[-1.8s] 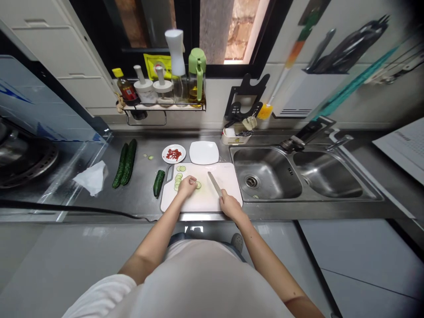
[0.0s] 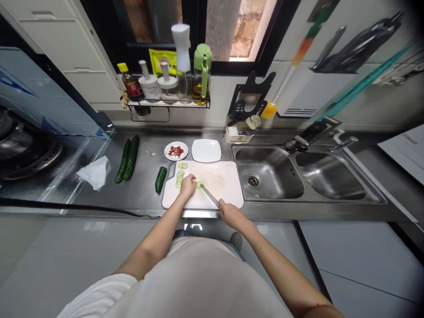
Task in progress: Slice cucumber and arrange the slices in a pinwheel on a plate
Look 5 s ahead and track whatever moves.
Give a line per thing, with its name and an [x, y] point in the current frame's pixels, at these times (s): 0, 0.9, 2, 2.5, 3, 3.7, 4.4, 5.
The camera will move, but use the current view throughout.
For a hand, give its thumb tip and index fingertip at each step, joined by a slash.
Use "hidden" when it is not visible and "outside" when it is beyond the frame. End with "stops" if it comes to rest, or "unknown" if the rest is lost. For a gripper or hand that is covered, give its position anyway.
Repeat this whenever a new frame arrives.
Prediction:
kitchen knife with black handle: [213, 199] [212, 197] [212, 196] [212, 195] [212, 193] [225, 183] stops
left hand: [194, 182]/[195, 179] [193, 181]/[195, 178] [194, 181]/[195, 179] [195, 181]/[195, 178] [195, 182]/[196, 179] [194, 182]/[196, 179] [197, 184]/[198, 182] [193, 188]/[191, 189]
right hand: [222, 210]/[220, 207] [221, 207]/[218, 204] [219, 205]/[217, 202] [220, 205]/[217, 201] [223, 203]/[219, 200] [230, 190]/[229, 191] [226, 190]/[226, 189] [227, 190]/[226, 189]

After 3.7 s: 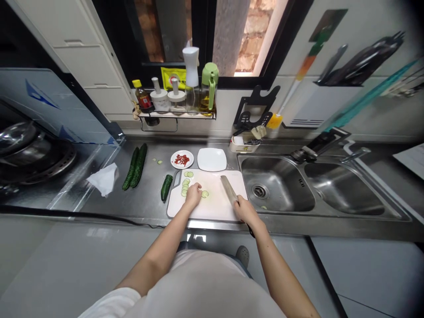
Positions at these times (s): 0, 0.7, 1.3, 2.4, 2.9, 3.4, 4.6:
cucumber slice: [191, 174] [191, 174] [191, 174] [191, 174] [190, 174] [197, 178] [203, 192]
left hand: [199, 191]/[201, 188] [202, 194]/[203, 191] [198, 197]/[195, 198] [186, 187]/[186, 186] [189, 176]/[188, 172] [194, 178]/[195, 175] [200, 190]/[200, 187]

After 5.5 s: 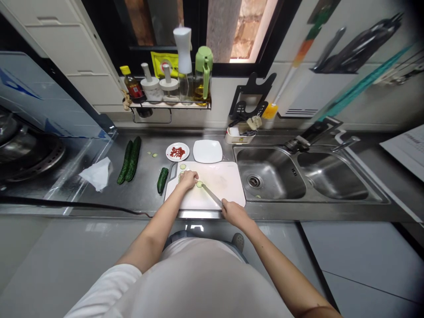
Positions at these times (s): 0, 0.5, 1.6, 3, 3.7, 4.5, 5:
kitchen knife with black handle: [215, 198] [215, 197] [213, 193] [213, 191] [214, 192] [223, 188] [226, 185]
right hand: [225, 208]/[223, 206] [224, 206]/[222, 205] [221, 202]/[219, 201] [224, 199]/[220, 197] [226, 200]/[222, 199] [228, 197]/[228, 195] [227, 193]/[229, 184]

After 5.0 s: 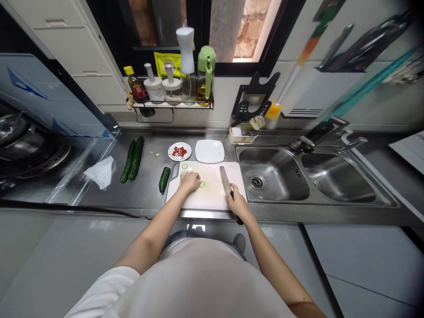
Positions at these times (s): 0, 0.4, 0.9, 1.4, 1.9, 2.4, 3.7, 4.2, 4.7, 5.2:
kitchen knife with black handle: [227, 185] [226, 185] [229, 186] [226, 184] [224, 183] [225, 183] [224, 184] [216, 197] stops
cucumber slice: [202, 184] [202, 183] [203, 184] [187, 191] [183, 190] [182, 192] hidden hidden hidden hidden
cucumber slice: [185, 165] [185, 165] [185, 165] [185, 165] [185, 165] [185, 165] [202, 181] stops
left hand: [200, 181]/[199, 180] [201, 183]/[200, 181] [200, 182]/[201, 181] [185, 190]/[186, 189] [179, 190]/[181, 189] [184, 168]/[181, 163] [199, 178]/[198, 175] stops
right hand: [229, 193]/[231, 184] [229, 195]/[229, 196] [231, 194]/[232, 197] [228, 194]/[230, 196] [227, 194]/[229, 196] [227, 194]/[229, 196] [227, 195]/[229, 195] [222, 208]/[224, 209] stops

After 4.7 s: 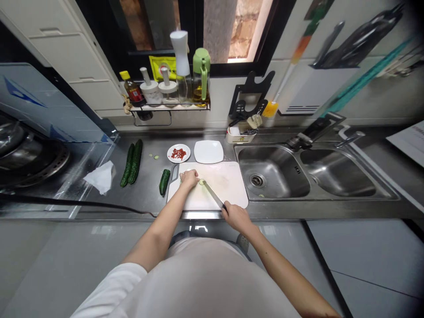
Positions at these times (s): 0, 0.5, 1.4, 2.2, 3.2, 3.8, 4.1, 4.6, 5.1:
cucumber slice: [201, 183] [202, 183] [202, 183] [202, 182] [202, 182] [203, 182] [203, 181] [203, 181] [195, 193]
left hand: [198, 179]/[197, 177] [198, 179]/[197, 177] [198, 179]/[197, 176] [198, 179]/[197, 177] [198, 179]/[196, 177] [199, 180]/[199, 178] [201, 181]/[200, 179] [201, 180]/[201, 181] [193, 192]/[192, 193]
right hand: [224, 209]/[225, 209] [224, 207]/[225, 207] [222, 204]/[223, 204] [224, 202]/[224, 200] [228, 197]/[228, 195] [232, 207]/[232, 206] [229, 209]/[230, 210] [226, 203]/[229, 205] [224, 201]/[226, 204]

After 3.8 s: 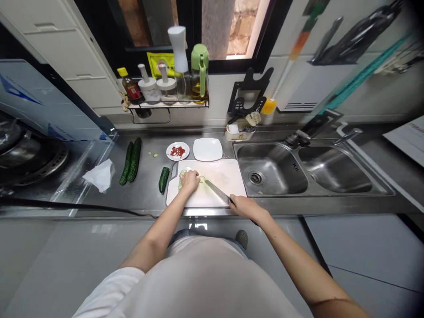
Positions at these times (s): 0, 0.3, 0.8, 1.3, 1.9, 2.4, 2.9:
kitchen knife with black handle: [221, 193] [220, 195] [221, 189] [218, 188] [219, 187] [235, 181] [234, 179]
cucumber slice: [202, 179] [203, 179] [203, 179] [195, 190] [182, 193] stops
left hand: [198, 178]/[198, 176] [200, 179]/[200, 177] [200, 177]/[200, 178] [193, 189]/[191, 191] [179, 193]/[179, 192] [179, 193]/[179, 191] [185, 191]/[187, 189]
right hand: [231, 203]/[231, 202] [228, 206]/[229, 207] [225, 199]/[228, 202] [223, 198]/[225, 200] [224, 196]/[226, 199] [237, 187]/[237, 190] [237, 187]/[240, 186]

